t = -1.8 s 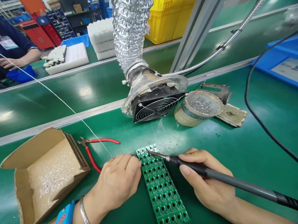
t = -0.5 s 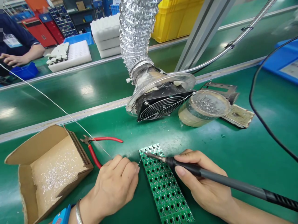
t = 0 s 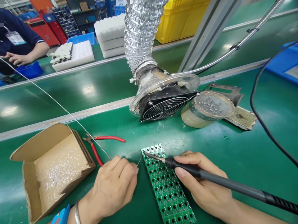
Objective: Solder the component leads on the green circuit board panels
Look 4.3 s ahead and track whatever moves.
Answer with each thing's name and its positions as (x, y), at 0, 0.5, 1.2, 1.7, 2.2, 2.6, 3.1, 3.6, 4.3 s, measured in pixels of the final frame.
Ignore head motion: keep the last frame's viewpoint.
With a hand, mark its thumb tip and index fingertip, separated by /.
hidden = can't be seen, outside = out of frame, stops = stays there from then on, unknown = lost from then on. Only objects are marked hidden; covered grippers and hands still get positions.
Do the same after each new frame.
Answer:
black and grey soldering iron: (214, 178) (212, 179) (221, 177) (210, 163) (206, 165) (207, 166) (218, 169) (212, 168) (211, 165)
silver solder wire: (95, 141) (94, 141) (94, 142) (97, 130) (95, 133) (96, 133) (98, 134) (98, 137) (98, 139)
left hand: (133, 170)/(135, 172) (133, 170)/(135, 172) (136, 174)/(138, 175) (139, 171)/(142, 171) (133, 163)/(135, 163) (134, 163)/(135, 163) (133, 165)/(137, 163) stops
right hand: (176, 168)/(175, 163) (174, 168)/(172, 162) (183, 164)/(181, 158) (175, 154)/(175, 150) (173, 158)/(172, 155) (174, 158)/(173, 155) (182, 159)/(181, 157) (177, 160)/(176, 158) (179, 157)/(176, 156)

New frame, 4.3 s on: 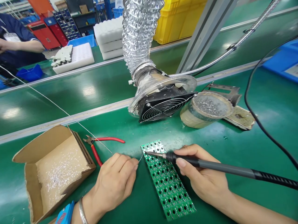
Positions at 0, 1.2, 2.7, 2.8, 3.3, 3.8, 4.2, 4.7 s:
black and grey soldering iron: (210, 165) (244, 168) (174, 202) (175, 197) (207, 166) (206, 171) (201, 173) (196, 170)
silver solder wire: (98, 140) (94, 143) (90, 183) (75, 188) (148, 203) (132, 185) (137, 190) (138, 178)
green circuit board panel: (166, 179) (169, 176) (157, 170) (157, 170) (158, 170) (159, 187) (159, 188) (155, 183)
left hand: (133, 168)/(138, 164) (127, 168)/(131, 168) outside outside/(145, 223) (131, 213)/(135, 216) (118, 198)/(121, 201) (127, 198)/(131, 201) (127, 187)/(130, 189)
right hand: (177, 158)/(175, 156) (227, 165)/(223, 158) (170, 199)/(168, 216) (174, 197)/(166, 208) (180, 157)/(172, 153) (179, 163)/(174, 154) (173, 164)/(169, 155) (169, 161)/(165, 154)

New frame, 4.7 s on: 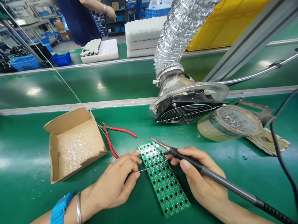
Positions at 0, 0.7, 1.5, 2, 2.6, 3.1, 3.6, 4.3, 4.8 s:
black and grey soldering iron: (210, 174) (207, 172) (203, 170) (208, 171) (206, 167) (212, 164) (214, 165) (217, 159) (215, 161)
silver solder wire: (147, 169) (96, 139) (93, 141) (93, 140) (98, 136) (101, 135) (101, 134) (106, 134) (108, 132)
left hand: (135, 174)/(138, 176) (117, 174)/(120, 177) (119, 173)/(122, 177) (120, 173)/(124, 177) (127, 169)/(129, 173) (130, 167)/(132, 171) (132, 166)/(133, 167) (139, 163)/(140, 169) (140, 161)/(140, 166)
right hand: (181, 161)/(179, 153) (174, 161)/(173, 160) (171, 161)/(170, 160) (176, 161)/(174, 159) (175, 158)/(174, 157) (182, 154)/(179, 154) (183, 155)/(180, 155) (186, 152)/(183, 151) (183, 153)/(182, 152)

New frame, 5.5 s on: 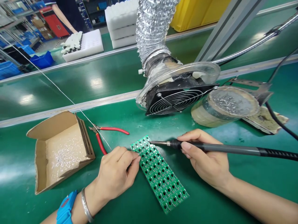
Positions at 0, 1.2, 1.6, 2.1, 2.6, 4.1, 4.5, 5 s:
black and grey soldering iron: (214, 147) (206, 170) (203, 170) (199, 169) (205, 166) (211, 157) (207, 158) (214, 159)
silver solder wire: (97, 131) (83, 154) (81, 153) (82, 152) (84, 150) (93, 136) (93, 141) (93, 138)
left hand: (136, 157)/(137, 159) (120, 184)/(124, 187) (119, 183)/(122, 185) (119, 181)/(123, 183) (121, 178)/(124, 181) (136, 170)/(137, 173) (134, 169)/(135, 171) (135, 166)/(137, 168)
right hand: (182, 142)/(179, 142) (170, 162)/(168, 160) (169, 163)/(167, 160) (166, 164)/(164, 160) (171, 160)/(169, 156) (178, 152)/(176, 150) (174, 152)/(173, 153) (181, 152)/(179, 151)

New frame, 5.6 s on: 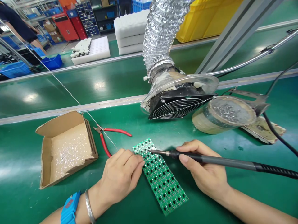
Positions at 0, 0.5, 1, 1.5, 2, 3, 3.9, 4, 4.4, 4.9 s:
black and grey soldering iron: (212, 160) (222, 160) (219, 158) (221, 160) (204, 198) (205, 174) (202, 172) (206, 172) (212, 169) (213, 171)
silver solder wire: (102, 130) (102, 130) (107, 128) (109, 128) (105, 136) (97, 140) (100, 126) (95, 129) (91, 138) (91, 138)
green circuit board panel: (159, 175) (159, 175) (159, 175) (159, 175) (159, 175) (159, 175) (163, 166) stops
left hand: (141, 162)/(142, 163) (139, 162)/(143, 161) (145, 160)/(148, 158) (145, 157)/(148, 155) (153, 192)/(160, 192) (139, 195)/(142, 197) (134, 169)/(136, 172) (129, 171)/(131, 174) (125, 185)/(125, 191) (126, 182)/(127, 190)
right hand: (179, 153)/(178, 153) (190, 152)/(187, 150) (185, 151)/(183, 150) (186, 152)/(185, 151) (176, 182)/(168, 182) (179, 163)/(171, 157) (182, 163)/(174, 157) (185, 165)/(178, 155) (180, 161)/(177, 157) (182, 164)/(178, 161)

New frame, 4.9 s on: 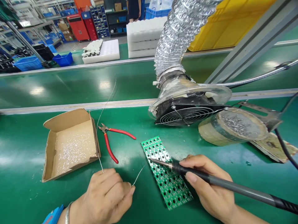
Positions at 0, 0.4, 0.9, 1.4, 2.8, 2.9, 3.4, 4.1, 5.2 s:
black and grey soldering iron: (221, 183) (222, 182) (222, 180) (218, 177) (218, 170) (218, 170) (224, 171) (226, 165) (226, 164)
silver solder wire: (97, 136) (97, 135) (97, 133) (97, 131) (100, 127) (100, 127) (101, 126) (106, 124) (105, 123)
left hand: (128, 185)/(128, 193) (128, 185)/(128, 192) (127, 182)/(128, 188) (127, 180)/(129, 186) (134, 174)/(135, 180) (134, 174)/(136, 180) (134, 170)/(135, 177) (142, 174)/(143, 181) (140, 171)/(140, 177)
right hand: (188, 172)/(183, 168) (186, 168)/(183, 164) (184, 166)/(182, 162) (183, 161)/(181, 161) (183, 158)/(181, 159) (183, 158)/(181, 159) (187, 158)/(186, 158) (192, 154)/(190, 152) (191, 155)/(190, 154)

